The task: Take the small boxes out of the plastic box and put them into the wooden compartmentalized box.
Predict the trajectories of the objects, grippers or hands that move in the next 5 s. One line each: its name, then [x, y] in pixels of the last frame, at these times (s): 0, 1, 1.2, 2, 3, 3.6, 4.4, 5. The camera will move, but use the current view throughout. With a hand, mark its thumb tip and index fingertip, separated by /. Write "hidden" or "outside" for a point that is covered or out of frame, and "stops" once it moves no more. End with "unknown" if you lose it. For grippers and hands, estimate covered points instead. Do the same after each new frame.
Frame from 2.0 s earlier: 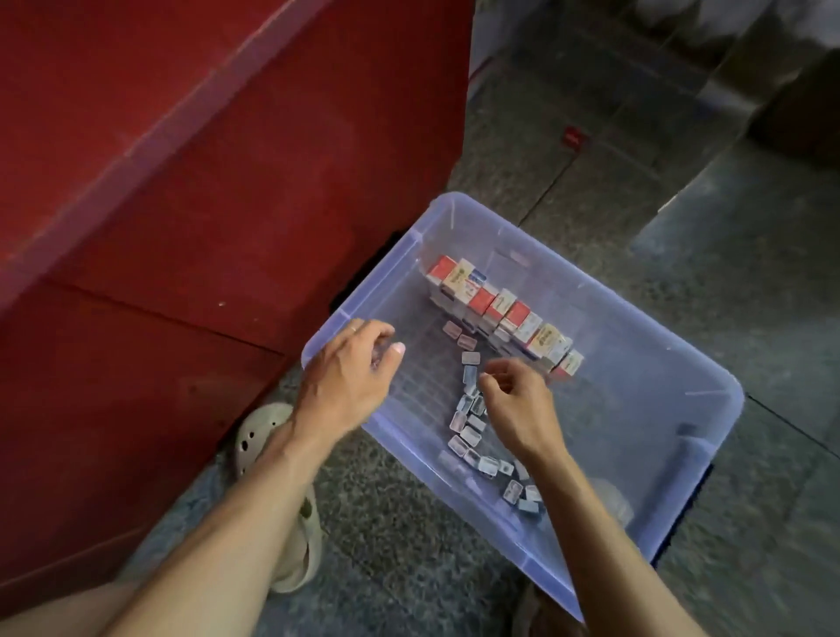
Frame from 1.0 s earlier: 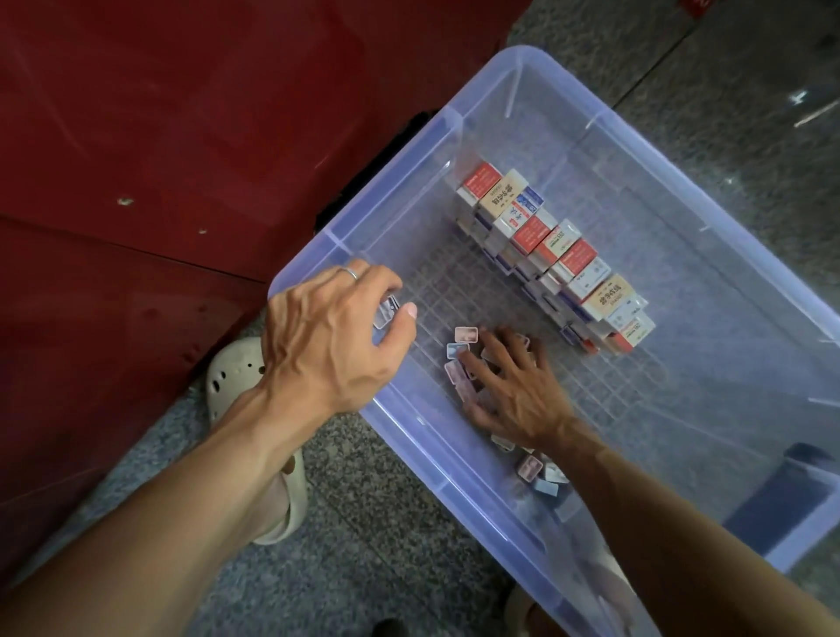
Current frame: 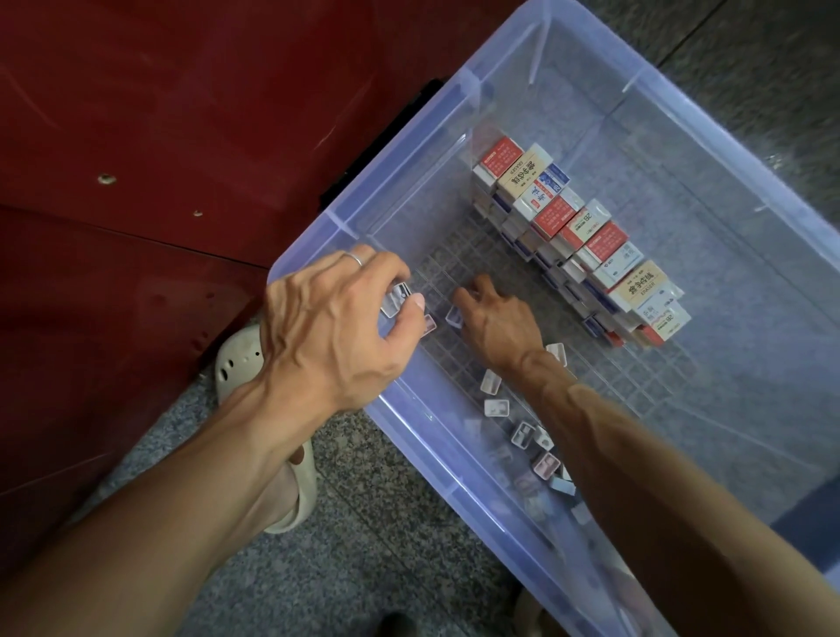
small blue and white box: hidden [579, 325] [656, 387] hidden hidden hidden hidden hidden
left hand: [422, 289]/[406, 281] [433, 290]/[427, 300] [361, 350]/[379, 362] unknown
right hand: [463, 314]/[468, 301] [534, 302]/[522, 325] [579, 344]/[567, 382] unknown

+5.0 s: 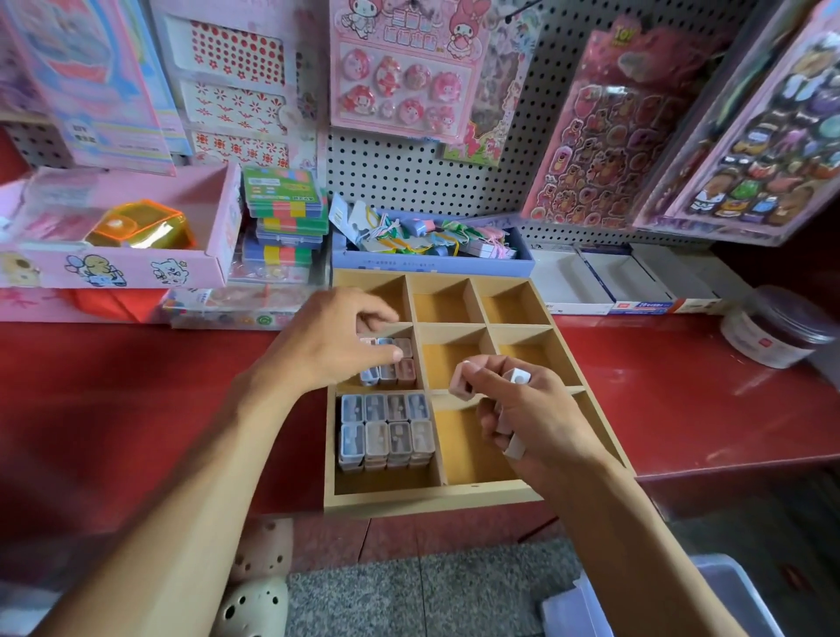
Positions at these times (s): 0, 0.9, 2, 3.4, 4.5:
small pink and white box: [462, 381] [351, 334] [352, 347] [364, 348] [364, 348]
small white box: [518, 378] [483, 342] [469, 359] [474, 370] [405, 346]
small white box: [514, 447] [480, 410] [507, 430] [511, 439] [516, 411]
left hand: [404, 355]/[400, 320] [367, 360]/[368, 329] [354, 380]/[349, 354] [359, 373]/[371, 345] [404, 349]/[404, 339]
right hand: [463, 366]/[454, 382] [433, 323]/[447, 350] [464, 351]/[454, 364] [474, 362]/[461, 373] [491, 343]/[481, 348]

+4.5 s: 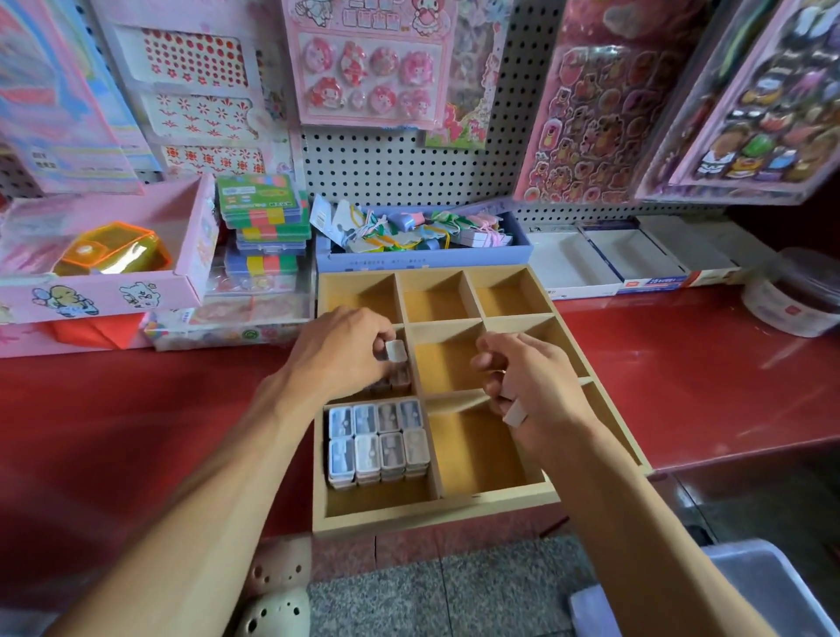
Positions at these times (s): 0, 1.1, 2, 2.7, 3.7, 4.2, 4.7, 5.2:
small white box: [514, 414] [479, 405] [430, 367] [374, 341] stops
small pink and white box: hidden hidden hidden [501, 370] [490, 365] [458, 352] [444, 347] [347, 342]
left hand: [395, 354]/[395, 342] [470, 418]/[476, 406] [447, 395]/[435, 343] [364, 346]/[383, 326] [409, 348]/[400, 323] [460, 376]/[463, 347] [458, 374]/[458, 332] [357, 354]/[357, 330]
right hand: [485, 341]/[474, 347] [477, 336]/[467, 340] [443, 353]/[443, 388] [482, 376]/[473, 353] [477, 358]/[487, 356] [471, 330]/[458, 353] [441, 346]/[437, 358] [517, 343]/[500, 343]

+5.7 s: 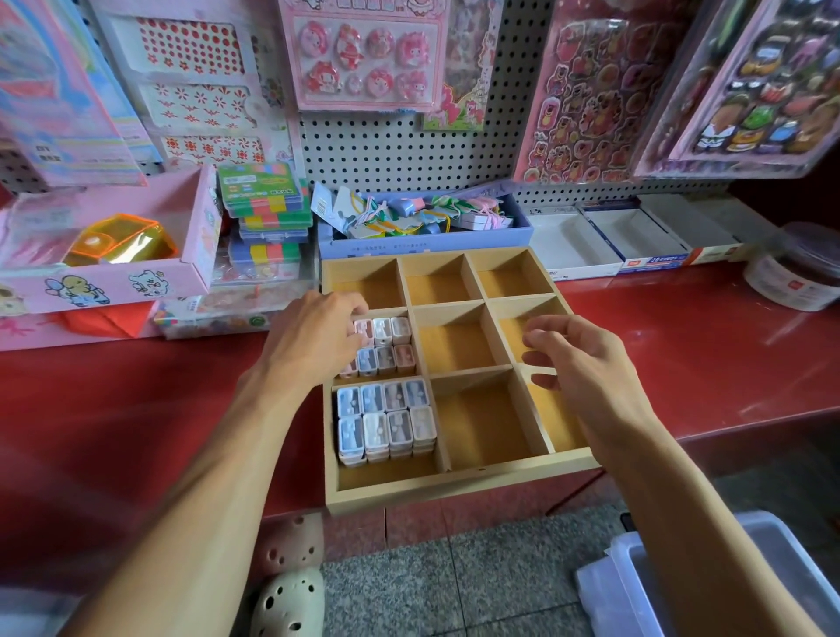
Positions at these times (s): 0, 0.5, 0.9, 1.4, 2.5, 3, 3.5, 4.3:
left hand: [366, 332]/[368, 309] [402, 333]/[397, 321] [519, 498]/[526, 501] outside [711, 629]/[672, 603] [703, 621]/[673, 604] [690, 615]/[675, 598] [691, 615]/[675, 597]
right hand: [537, 331]/[523, 327] [601, 364]/[585, 355] [810, 507]/[805, 491] outside outside outside [606, 633]/[618, 598] [617, 627]/[625, 605]

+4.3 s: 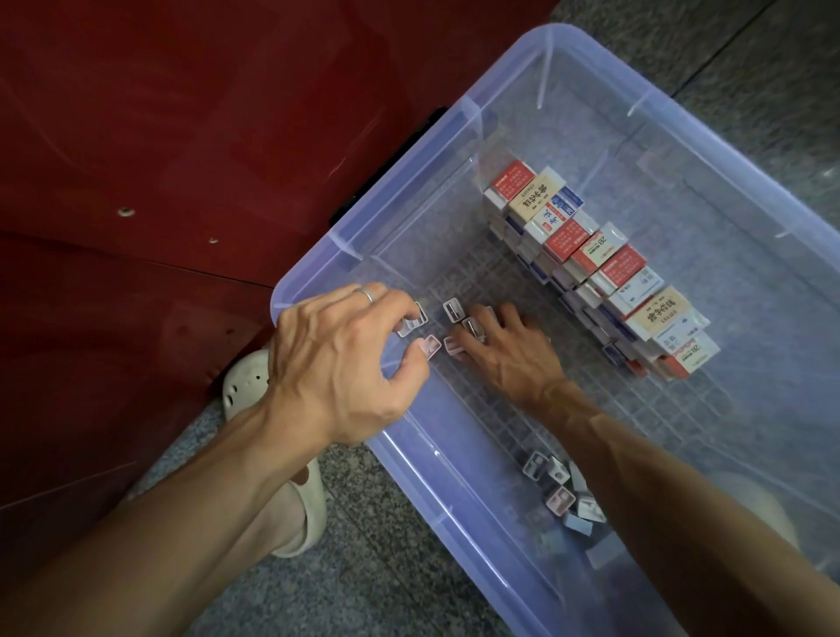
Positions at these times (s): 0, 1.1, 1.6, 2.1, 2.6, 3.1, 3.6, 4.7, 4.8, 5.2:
small white box: hidden [485, 403] [589, 415] outside hidden hidden hidden hidden hidden hidden
small white box with dark insert: hidden [526, 397] [679, 421] outside hidden hidden hidden hidden hidden hidden
small pink and white box: hidden [541, 332] [738, 305] hidden hidden hidden hidden hidden hidden hidden
small white box: hidden [493, 344] [623, 324] [808, 532] hidden hidden hidden hidden hidden hidden
small white box: hidden [506, 332] [653, 303] hidden hidden hidden hidden hidden hidden hidden
small blue and white box: hidden [509, 370] [650, 369] outside hidden hidden hidden hidden hidden hidden
left hand: [426, 338]/[419, 316] [420, 340]/[409, 324] [421, 309]/[416, 300] unknown
right hand: [460, 349]/[462, 318] [516, 321]/[502, 326] [680, 273]/[644, 300] unknown

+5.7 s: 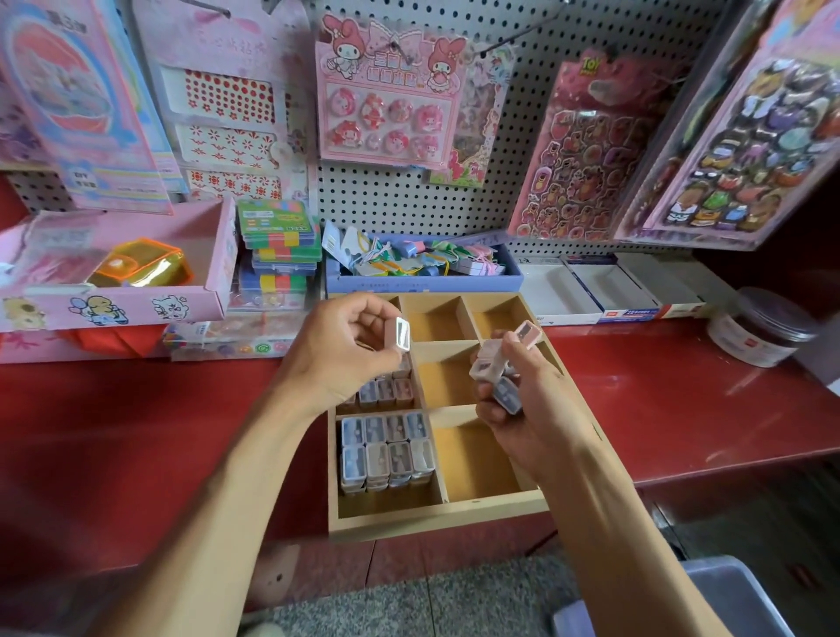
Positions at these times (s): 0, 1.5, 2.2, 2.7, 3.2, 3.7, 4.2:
small white box with dark insert: [398, 335] hidden hidden [401, 362] stops
small pink and white box: [526, 334] [476, 350] [435, 350] [373, 380] [386, 381] stops
small white box: [486, 369] [462, 398] [451, 397] [486, 387] [480, 384] [452, 371] [382, 338]
small white box: [491, 351] [456, 379] [445, 380] [487, 366] [481, 364] [456, 350] [458, 353]
small blue and white box: [508, 395] [489, 416] [479, 415] [510, 408] [504, 409] [475, 398] [479, 400]
left hand: [398, 357]/[404, 327] [447, 337]/[452, 326] [433, 374]/[430, 353] [375, 393]/[387, 364] [391, 387]/[396, 353] [460, 378]/[448, 340] [390, 361]/[399, 319]
right hand: [499, 335]/[484, 341] [455, 355]/[444, 369] [444, 353]/[430, 369] [493, 349]/[475, 354] [490, 348]/[473, 355] [467, 333]/[452, 341] [469, 333]/[442, 340]

